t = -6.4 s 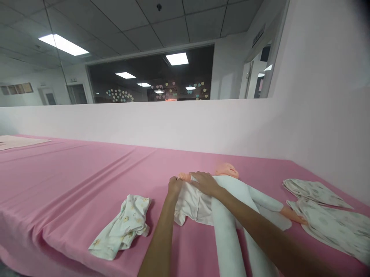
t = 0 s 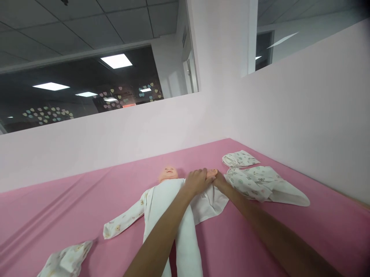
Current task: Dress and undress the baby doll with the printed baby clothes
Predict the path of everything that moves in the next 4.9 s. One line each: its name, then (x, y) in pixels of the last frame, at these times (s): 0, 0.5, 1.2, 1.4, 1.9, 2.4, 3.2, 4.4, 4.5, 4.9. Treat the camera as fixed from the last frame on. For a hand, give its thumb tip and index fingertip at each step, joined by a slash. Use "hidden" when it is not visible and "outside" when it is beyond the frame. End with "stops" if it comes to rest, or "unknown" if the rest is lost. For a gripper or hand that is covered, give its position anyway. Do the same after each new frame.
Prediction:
baby doll with white body: (169, 204) (169, 204) (169, 203) (169, 204) (171, 214) stops
yellow-print baby shirt: (203, 202) (205, 199) (200, 199) (199, 196) (189, 195) (186, 194) (183, 196) (164, 201) stops
left hand: (213, 177)/(207, 176) (203, 177)/(199, 180) (192, 188)/(194, 185) (190, 187)/(192, 183) (158, 201)/(156, 196) (145, 213)/(146, 215) (154, 192)/(156, 196) (156, 184)/(158, 191) (159, 183)/(160, 190) (162, 184)/(166, 183)
right hand: (203, 171)/(204, 171) (207, 173)/(208, 174) (199, 189)/(198, 186) (202, 196)/(199, 194) (199, 210)/(204, 212) (188, 210)/(191, 211) (179, 183)/(184, 185) (169, 179)/(172, 185) (169, 179)/(172, 185) (171, 175)/(171, 181)

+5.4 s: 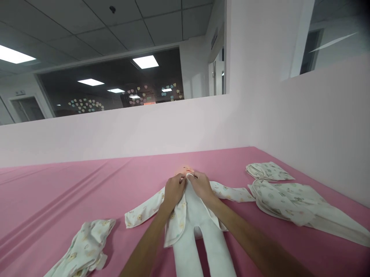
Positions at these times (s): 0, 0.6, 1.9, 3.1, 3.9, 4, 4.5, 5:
left hand: (184, 179)/(188, 180) (186, 180)/(188, 182) (184, 182)/(180, 188) (185, 196)/(183, 196) (177, 192)/(181, 196) (176, 193)/(179, 198) (173, 192)/(178, 196) (176, 193)/(180, 194)
right hand: (191, 175)/(192, 182) (192, 175)/(192, 182) (190, 187)/(186, 175) (196, 192)/(194, 190) (196, 189)/(198, 194) (196, 190)/(198, 195) (196, 190)/(195, 194) (190, 182)/(187, 187)

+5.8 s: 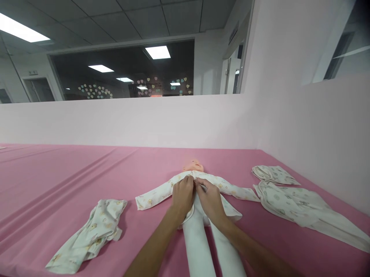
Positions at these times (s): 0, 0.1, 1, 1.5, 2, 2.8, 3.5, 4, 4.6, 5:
yellow-print baby shirt: (197, 185) (197, 185) (196, 186) (199, 182) (203, 181) stops
left hand: (190, 187)/(193, 187) (191, 186)/(194, 188) (193, 180)/(193, 187) (195, 202)/(197, 203) (192, 196)/(195, 203) (197, 194)/(202, 198) (198, 195)/(202, 198) (196, 199)/(202, 201) (203, 195)/(204, 202) (202, 191)/(199, 202)
right hand: (198, 183)/(193, 185) (199, 185)/(193, 188) (199, 187)/(195, 179) (211, 198)/(206, 194) (217, 197)/(211, 198) (213, 193)/(206, 192) (212, 194)/(205, 193) (212, 203)/(203, 196) (210, 206)/(198, 194) (208, 206)/(201, 192)

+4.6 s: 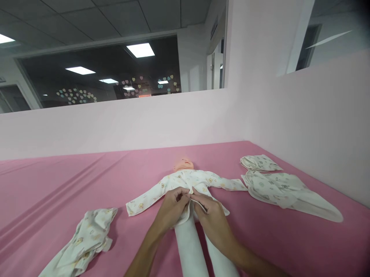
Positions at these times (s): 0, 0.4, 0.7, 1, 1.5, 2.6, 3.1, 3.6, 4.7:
yellow-print baby shirt: (190, 182) (190, 181) (190, 181) (190, 181) (190, 181) (185, 177) stops
left hand: (190, 194)/(192, 201) (189, 190)/(187, 201) (189, 188)/(186, 199) (188, 188)/(186, 198) (186, 191)/(188, 187) (166, 185)/(167, 186) (164, 207)/(167, 208) (165, 202)/(169, 202) (160, 205)/(166, 201)
right hand: (197, 203)/(185, 194) (195, 204)/(188, 191) (196, 203)/(189, 191) (194, 204)/(187, 193) (196, 206)/(185, 196) (204, 171)/(203, 176) (207, 188)/(203, 186) (216, 192)/(205, 181) (214, 194)/(214, 196)

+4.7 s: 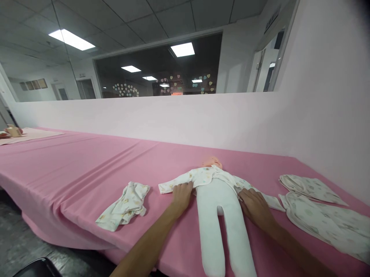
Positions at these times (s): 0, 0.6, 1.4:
yellow-print baby pants: (125, 205) (125, 203) (181, 237)
left hand: (186, 193)/(190, 191) (144, 212)/(148, 202) (186, 181)/(175, 195)
right hand: (242, 200)/(240, 203) (244, 208)/(244, 212) (184, 223)/(192, 216)

